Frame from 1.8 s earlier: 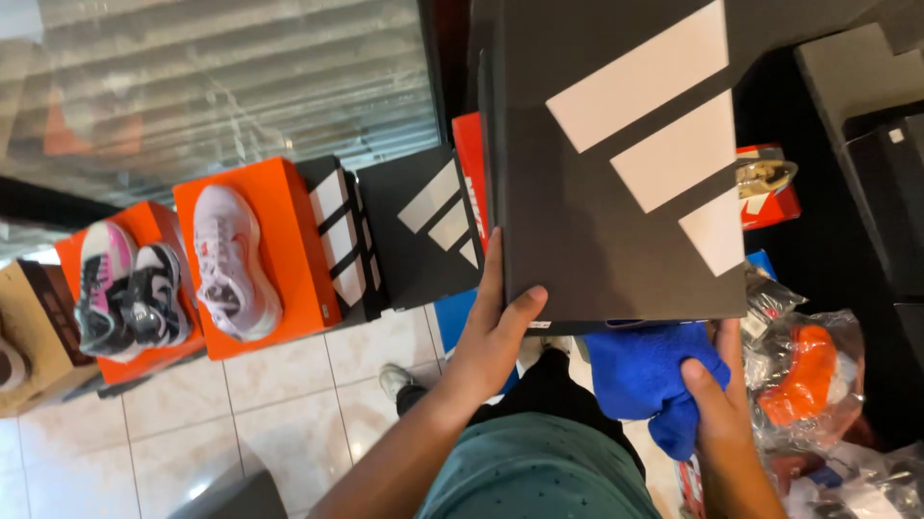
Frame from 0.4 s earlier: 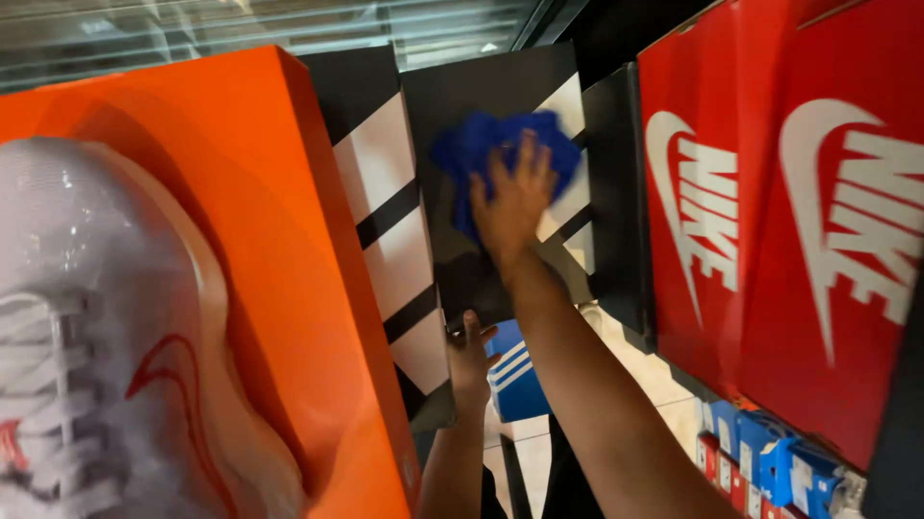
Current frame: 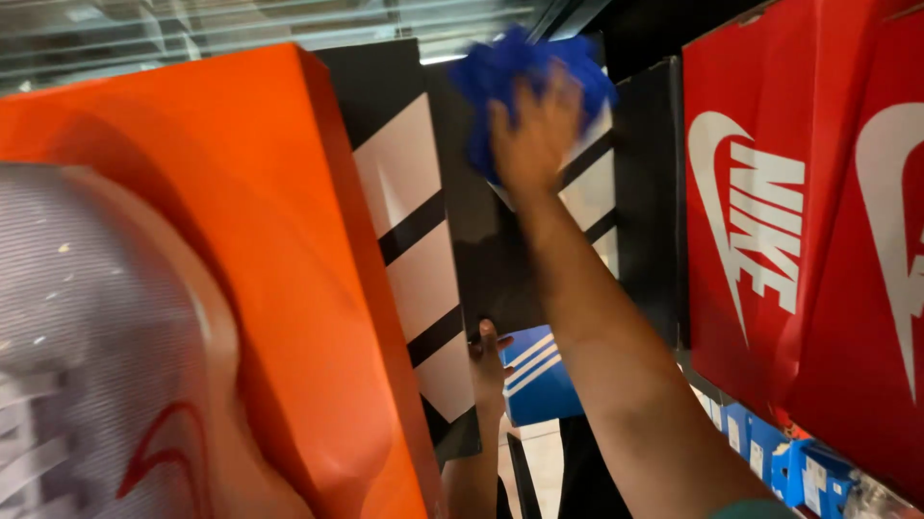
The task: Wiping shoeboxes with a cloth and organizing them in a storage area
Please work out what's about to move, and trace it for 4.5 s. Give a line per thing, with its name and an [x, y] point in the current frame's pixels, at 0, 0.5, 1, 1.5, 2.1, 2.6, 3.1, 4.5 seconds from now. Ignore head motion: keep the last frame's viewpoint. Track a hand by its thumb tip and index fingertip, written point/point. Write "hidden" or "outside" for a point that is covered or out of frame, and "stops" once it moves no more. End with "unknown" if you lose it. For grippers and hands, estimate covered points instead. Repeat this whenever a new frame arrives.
blue cloth: [527, 94] [493, 105] [472, 136] [547, 164] [554, 344] [561, 334] [573, 363] [505, 231]
left hand: [485, 324]/[489, 322] [483, 326]/[484, 325] [486, 323]/[484, 323] [483, 319]/[475, 322] [483, 316]/[467, 333] [485, 322]/[463, 328] [476, 319]/[453, 330] [438, 471]/[436, 459]
right hand: [491, 114]/[512, 88] [472, 125]/[481, 92] [477, 165]/[492, 145] [518, 172]/[541, 153] [556, 351]/[573, 348] [505, 361]/[502, 346] [536, 360]/[528, 341] [496, 254]/[484, 220]

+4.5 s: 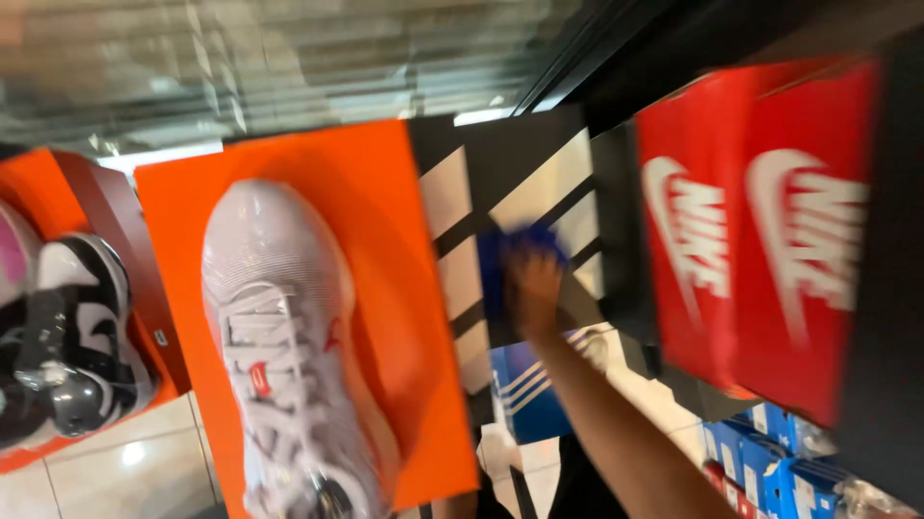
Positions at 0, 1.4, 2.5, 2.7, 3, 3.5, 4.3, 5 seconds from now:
blue cloth: [520, 262] outside [677, 466] [649, 441] [664, 473] [726, 503] outside outside
black Adidas shoebox: [531, 223] hidden [533, 177] [533, 177] [533, 177] hidden hidden hidden
black Adidas shoebox: hidden hidden outside outside outside outside outside [657, 408]
right hand: [512, 282]/[502, 253] outside [638, 432]/[626, 385] [622, 404]/[623, 359] [644, 415]/[625, 393] [699, 466]/[677, 427] outside [734, 509]/[699, 443]

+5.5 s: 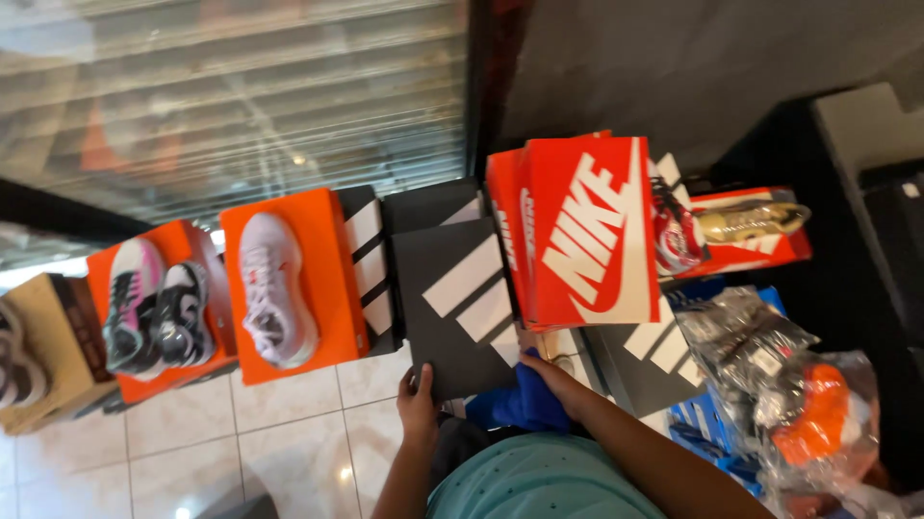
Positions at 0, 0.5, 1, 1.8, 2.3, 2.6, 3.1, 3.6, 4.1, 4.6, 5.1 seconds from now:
blue cloth: [523, 404] [634, 415] [657, 322] [547, 363] [477, 400] [414, 363] [420, 398] [462, 483] [374, 487] outside [395, 442]
black Adidas shoebox: [456, 307] [448, 271] [448, 271] hidden hidden hidden hidden hidden hidden hidden hidden
red Nike shoebox: [589, 231] [589, 231] [584, 230] [441, 271] stops
white sneaker with red swoosh: [276, 291] [276, 291] [276, 291] [276, 291] [281, 283] [385, 323] [409, 376] [405, 427] [357, 499] [236, 497] [306, 501]
left hand: [425, 365]/[415, 366] [439, 371]/[434, 366] [563, 280]/[523, 250] [390, 349]/[365, 329] [275, 339]/[242, 317] [258, 421]/[292, 387] [376, 444]/[374, 381] outside/[352, 470] outside/[247, 488] outside outside/[207, 480]
right hand: [519, 354]/[519, 365] [606, 380]/[601, 383] [620, 298]/[635, 271] [518, 327]/[530, 300] [494, 352]/[467, 330] [421, 381]/[430, 328] [413, 443]/[426, 370] [457, 513]/[444, 456] outside/[364, 458] outside [363, 496]/[376, 448]

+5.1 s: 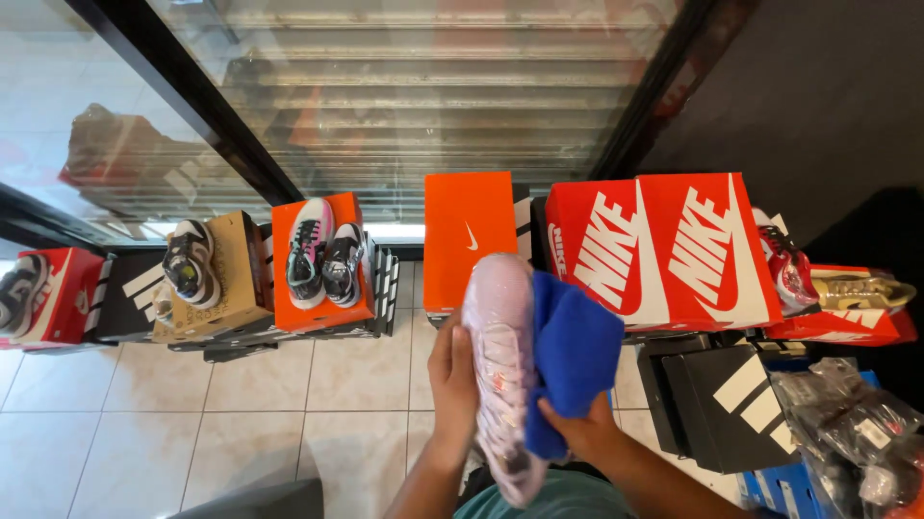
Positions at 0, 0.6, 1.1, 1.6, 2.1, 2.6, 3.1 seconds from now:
blue cloth: [572, 353] [670, 327] [681, 288] [593, 269] [500, 265] [472, 333] [489, 332]
white sneaker with red swoosh: [504, 375] [677, 355] [734, 406] [579, 354] [453, 296] [379, 285] [424, 271]
left hand: [461, 327]/[478, 306] [668, 362]/[609, 289] [740, 386]/[683, 318] [559, 339]/[547, 303] [406, 258]/[417, 236] [365, 263]/[417, 252] [422, 267]/[388, 231]
right hand: [539, 393]/[548, 360] [643, 375]/[645, 343] [694, 321]/[669, 288] [589, 301]/[582, 280] [484, 269]/[491, 253] [469, 335]/[480, 297] [480, 372]/[492, 330]

